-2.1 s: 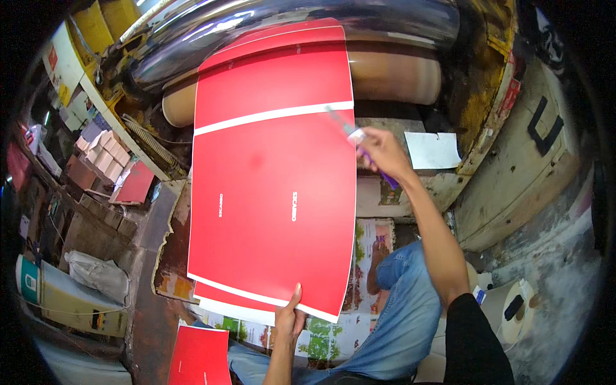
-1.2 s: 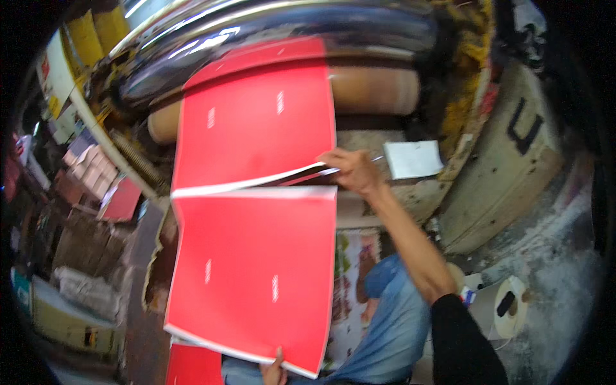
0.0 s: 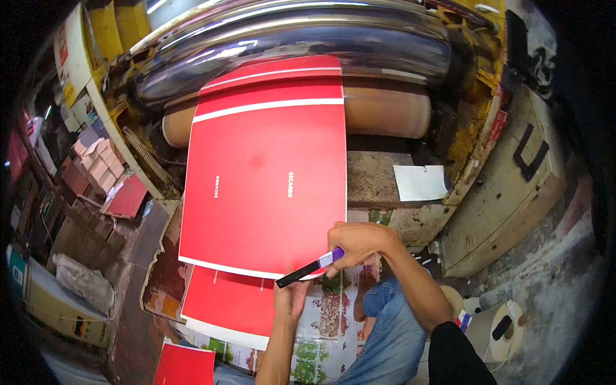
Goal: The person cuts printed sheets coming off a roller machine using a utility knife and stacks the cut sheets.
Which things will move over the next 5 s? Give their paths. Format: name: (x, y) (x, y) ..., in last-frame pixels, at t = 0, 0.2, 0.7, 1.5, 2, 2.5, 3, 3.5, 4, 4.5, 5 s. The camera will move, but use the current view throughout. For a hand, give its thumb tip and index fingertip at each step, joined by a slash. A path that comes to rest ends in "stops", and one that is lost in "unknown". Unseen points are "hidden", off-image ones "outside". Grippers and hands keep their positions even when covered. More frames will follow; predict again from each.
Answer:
purple-handled utility knife: (322, 262) (349, 223) (393, 135) (386, 175) (449, 162) (396, 180) (364, 206) (325, 261) (382, 163) (403, 150) (403, 165)
red printed sheet: (262, 185) (271, 191) (284, 216) (273, 246) (293, 265) (279, 228) (260, 230) (222, 272) hidden hidden hidden
red printed sheet: (269, 92) (269, 92) (269, 92) (269, 92) (362, 103) (346, 115) (320, 130) (281, 188) (274, 224) (290, 245) (277, 255)
red printed sheet: hidden hidden hidden hidden hidden (357, 37) (357, 37) (357, 37) (357, 37) (339, 96) (343, 101)
left hand: (285, 269)/(290, 260) (306, 273)/(297, 263) (307, 306)/(298, 293) (287, 340)/(279, 326) (266, 355)/(264, 348) (287, 277)/(285, 274) (303, 265)/(270, 251) (287, 274)/(282, 263) (275, 310)/(266, 296) (283, 325)/(277, 315) (271, 309)/(268, 304)
right hand: (335, 271)/(339, 260) (354, 224)/(348, 223) (390, 134)/(388, 137) (387, 178)/(389, 172) (446, 169)/(432, 156) (412, 186)/(395, 175) (380, 205)/(364, 200) (340, 263)/(326, 254) (382, 163)/(380, 158) (413, 146)/(397, 132) (411, 161)/(396, 145)

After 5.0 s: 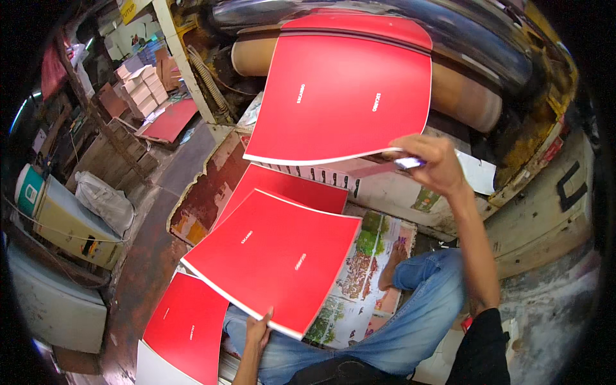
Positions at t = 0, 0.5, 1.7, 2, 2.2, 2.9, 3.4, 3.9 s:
purple-handled utility knife: (402, 164) (344, 254) (381, 179) (383, 182) (371, 185) (349, 220) (348, 267) (388, 140)
red printed sheet: (276, 255) (251, 275) hidden hidden hidden hidden hidden hidden
red printed sheet: (342, 99) (291, 165) (273, 247) (268, 267) (264, 279) (250, 266) (227, 293) (227, 293)
red printed sheet: hidden (293, 117) (293, 117) (293, 117) (290, 127) (289, 157) (283, 185) (278, 217)
left hand: (271, 309)/(268, 304) (270, 313)/(259, 314) (290, 337)/(282, 323) (282, 353)/(279, 342) (284, 362)/(280, 354) (265, 305)/(266, 308) (303, 263)/(312, 253) (310, 298)/(302, 285)
right hand: (411, 160)/(395, 143) (361, 255)/(345, 251) (386, 175)/(382, 174) (380, 180)/(380, 165) (378, 181)/(359, 168) (362, 222)/(348, 215) (352, 277)/(353, 265) (387, 137)/(383, 136)

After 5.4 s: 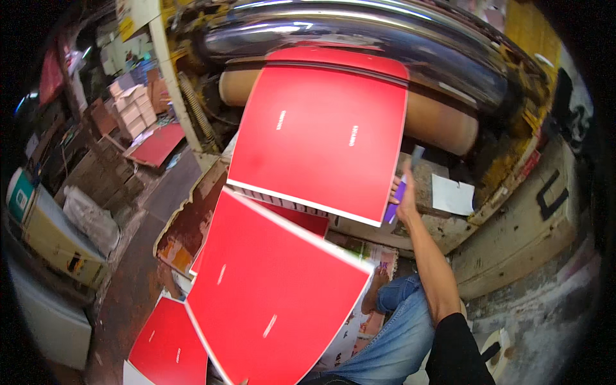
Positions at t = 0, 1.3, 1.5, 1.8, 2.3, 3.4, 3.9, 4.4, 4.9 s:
purple-handled utility knife: (405, 180) (393, 264) (384, 269) (416, 185) (400, 200) (364, 250) (398, 185) (408, 165) (402, 167)
red printed sheet: (265, 294) (237, 279) hidden hidden hidden hidden hidden hidden hidden
red printed sheet: (321, 133) (335, 205) (308, 218) (309, 235) (292, 264) (306, 258) (306, 258) hidden hidden
red printed sheet: hidden (345, 110) (345, 110) (345, 110) (345, 110) (367, 159) (326, 188) (313, 219) (277, 253)
red printed sheet: hidden hidden hidden hidden hidden (388, 86) (388, 86) (388, 86) (367, 111)
left hand: (243, 384)/(244, 374) (296, 309)/(315, 289) (307, 303)/(304, 292) (299, 325)/(292, 312) (281, 349)/(276, 336) (277, 282)/(260, 272) (318, 273)/(310, 262) (300, 305)/(297, 295) (283, 327)/(272, 320)
right hand: (408, 166)/(398, 185) (371, 268)/(372, 271) (380, 273)/(378, 275) (415, 181)/(411, 177) (404, 195)/(403, 178) (372, 254)/(365, 246) (403, 179)/(394, 178) (405, 170)/(404, 167) (404, 168)/(394, 156)

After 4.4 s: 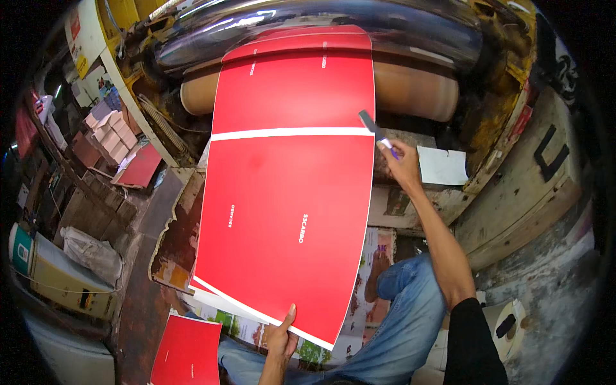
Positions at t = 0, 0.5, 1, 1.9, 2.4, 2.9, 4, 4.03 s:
purple-handled utility knife: (384, 143) (374, 148) (341, 188) (335, 243) (402, 135) (387, 150) (341, 205) (340, 206)
red printed sheet: (277, 226) (260, 261) (244, 257) (258, 292) (258, 292) hidden hidden hidden
red printed sheet: (294, 90) (288, 103) (278, 124) (280, 172) (279, 207) (278, 242) (254, 254) (251, 254)
red printed sheet: hidden hidden hidden (313, 68) (313, 68) (313, 68) (301, 137) (298, 136)
left hand: (292, 309)/(289, 299) (285, 329)/(275, 324) (251, 297)/(244, 303) (286, 251)/(296, 236) (297, 294)/(291, 283) (284, 326)/(281, 314) (266, 297)/(262, 297) (264, 296)/(260, 298)
right hand: (381, 150)/(381, 146) (377, 148)/(363, 138) (354, 189)/(345, 183) (351, 263)/(359, 251) (400, 131)/(395, 131) (380, 162)/(378, 151) (361, 206)/(353, 203) (359, 206)/(351, 204)

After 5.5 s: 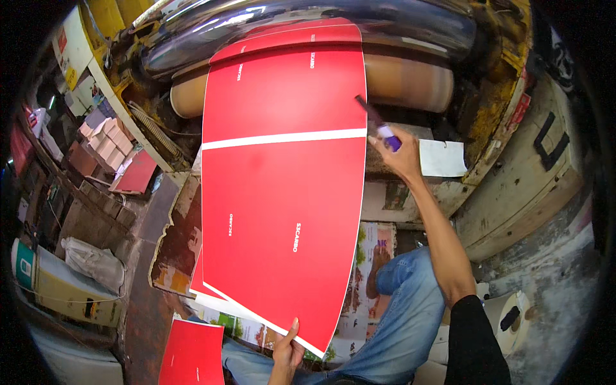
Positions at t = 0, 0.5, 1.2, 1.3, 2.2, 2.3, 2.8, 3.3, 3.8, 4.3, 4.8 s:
purple-handled utility knife: (385, 133) (358, 154) (350, 194) (337, 203) (380, 114) (375, 116) (376, 151) (358, 165) (345, 186) (349, 232) (382, 118)
red printed sheet: (276, 233) (254, 269) (256, 256) (245, 261) (228, 294) (228, 294) hidden hidden hidden hidden hidden
red printed sheet: (284, 91) (278, 107) (295, 140) (278, 147) (276, 203) (278, 207) (274, 239) (258, 271) (247, 258) (243, 280) (243, 280)
red printed sheet: hidden hidden hidden hidden (289, 86) (289, 86) (289, 86) (264, 122) (277, 137) (291, 150) (278, 189)
left hand: (296, 323)/(289, 308) (283, 335)/(276, 328) (309, 305)/(267, 296) (295, 304)/(256, 296) (296, 288)/(291, 278) (294, 293)/(289, 282) (286, 326)/(281, 314) (283, 340)/(277, 333) (261, 302)/(261, 306) (295, 272)/(303, 268) (309, 276)/(306, 267)
right hand: (378, 141)/(377, 132) (371, 154)/(354, 146) (356, 199)/(355, 190) (342, 214)/(341, 202) (380, 112)/(377, 111) (376, 114)/(373, 113) (376, 156)/(374, 151) (366, 166)/(349, 156) (359, 186)/(344, 179) (361, 248)/(366, 236) (379, 115)/(373, 116)

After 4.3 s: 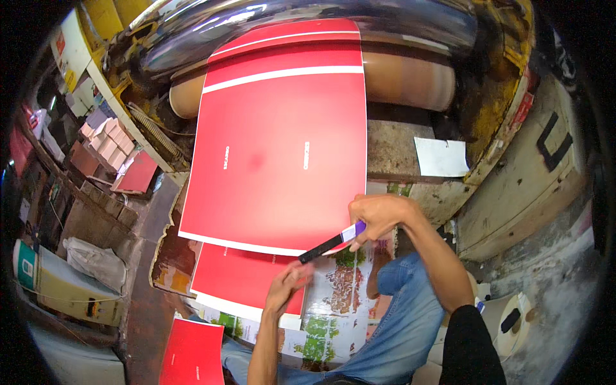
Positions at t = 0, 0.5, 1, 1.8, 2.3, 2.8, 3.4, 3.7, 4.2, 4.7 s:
purple-handled utility knife: (347, 234) (382, 117) (384, 133) (378, 192) (356, 220) (373, 210) (337, 286) (332, 293) (371, 182) (364, 177)
red printed sheet: (276, 159) (271, 193) (265, 231) (260, 283) (250, 310) (230, 340) (231, 307) stops
red printed sheet: (284, 58) (284, 58) (284, 58) (284, 58) (253, 165) (258, 183) (276, 213) (279, 224) (268, 258) (252, 296)
red printed sheet: hidden hidden hidden hidden hidden (274, 87) (274, 87) (274, 87) (274, 87) (272, 129)
left hand: (295, 273)/(303, 269) (308, 277)/(305, 267) (300, 315)/(293, 303) (284, 364)/(278, 352) outside/(265, 378) outside (245, 312)/(251, 307) (291, 307)/(288, 299) (280, 341)/(273, 327) (263, 365)/(256, 356)
right hand: (360, 249)/(365, 237) (378, 115)/(372, 116) (381, 131)/(377, 133) (386, 195)/(373, 184) (364, 222)/(347, 220) (361, 220)/(349, 211) (333, 295)/(319, 285) (336, 291)/(333, 290) (376, 177)/(372, 175) (375, 179)/(356, 167)

